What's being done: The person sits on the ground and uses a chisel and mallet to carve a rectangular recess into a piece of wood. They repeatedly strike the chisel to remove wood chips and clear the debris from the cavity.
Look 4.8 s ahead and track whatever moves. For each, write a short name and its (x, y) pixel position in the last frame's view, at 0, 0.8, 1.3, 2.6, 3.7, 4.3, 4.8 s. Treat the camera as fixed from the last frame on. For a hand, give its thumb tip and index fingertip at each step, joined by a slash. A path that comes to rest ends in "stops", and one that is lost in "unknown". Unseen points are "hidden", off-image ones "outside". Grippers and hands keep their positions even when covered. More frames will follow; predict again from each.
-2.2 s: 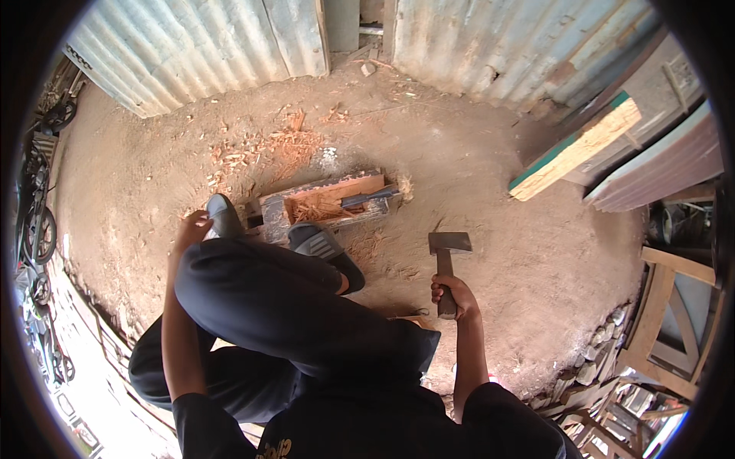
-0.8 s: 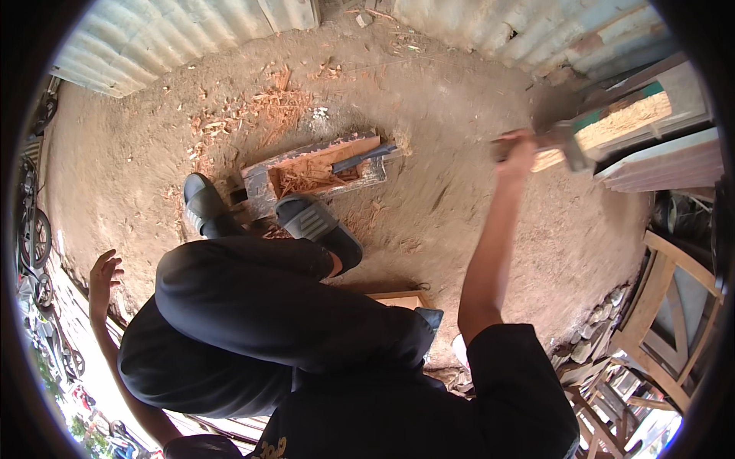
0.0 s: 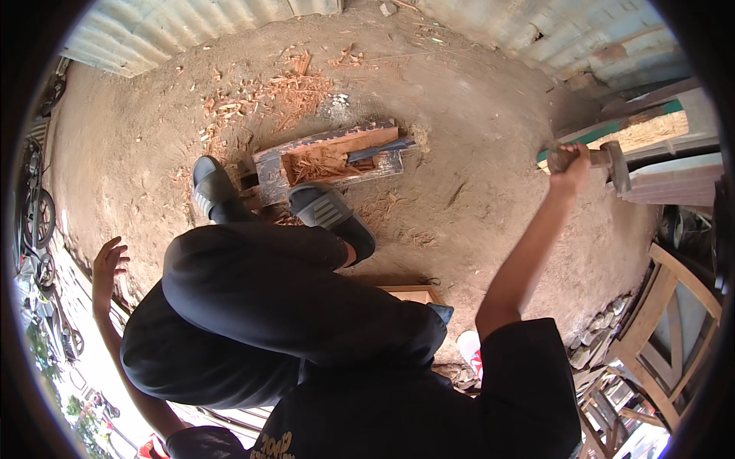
hatchet with wooden handle: (595, 160) (611, 171) (445, 215) (625, 179) (444, 155) (587, 198) (415, 165)
left hand: (114, 251)/(118, 239) (118, 267)/(121, 256) (117, 265)/(121, 253) (120, 265)/(124, 256) (115, 268)/(119, 258) (115, 279)/(119, 270) (113, 268)/(117, 255)
right hand: (562, 145)/(562, 147) (582, 161)/(579, 167) (439, 232)/(441, 236) (602, 156)/(601, 164) (439, 182)/(439, 187) (569, 208)/(565, 211) (401, 189)/(403, 197)

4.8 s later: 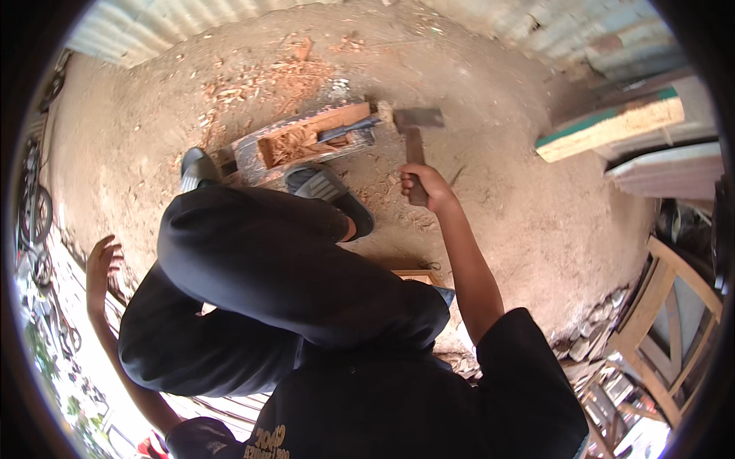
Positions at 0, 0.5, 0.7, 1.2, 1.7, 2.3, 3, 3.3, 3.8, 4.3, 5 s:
hatchet with wooden handle: (415, 146) (422, 189) (418, 179) stops
chisel with frayed wooden butt: (354, 126) (354, 126) (354, 126) (343, 128) (303, 155) (286, 182) (296, 172) (356, 164) (433, 194) (498, 215) (642, 277)
left hand: (105, 250)/(110, 238) (111, 251)/(115, 239) (117, 252)/(121, 240) (150, 207)/(150, 192) (242, 137)/(243, 128) (306, 144)/(310, 104) (303, 128)/(312, 108) (308, 140)/(318, 120) (293, 148)/(290, 140) (283, 168)/(267, 143) (317, 139)/(301, 132)
right hand: (400, 170)/(402, 178) (424, 181)/(439, 175) (392, 104)/(413, 105) (350, 117)/(362, 116) (342, 150)/(345, 145) (272, 216)/(268, 210) (295, 203)/(292, 199) (349, 169)/(350, 165) (434, 183)/(432, 183) (456, 207)/(458, 200) (671, 264)/(665, 253)

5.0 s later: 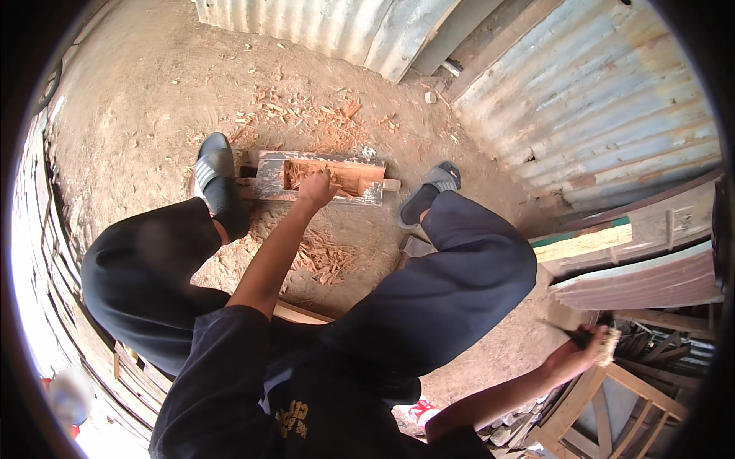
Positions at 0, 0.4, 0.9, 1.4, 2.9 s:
chisel with frayed wooden butt: (578, 337) (587, 181) (558, 201) (552, 195) (547, 201)
left hand: (335, 189)/(323, 177) (338, 180)/(323, 174) (330, 178)/(325, 177) (287, 152)/(279, 143) (336, 210)/(336, 209)
right hand: (601, 326)/(596, 322) (639, 181)/(631, 181) (595, 186)/(589, 176) (585, 175)/(580, 168) (582, 182)/(571, 166)

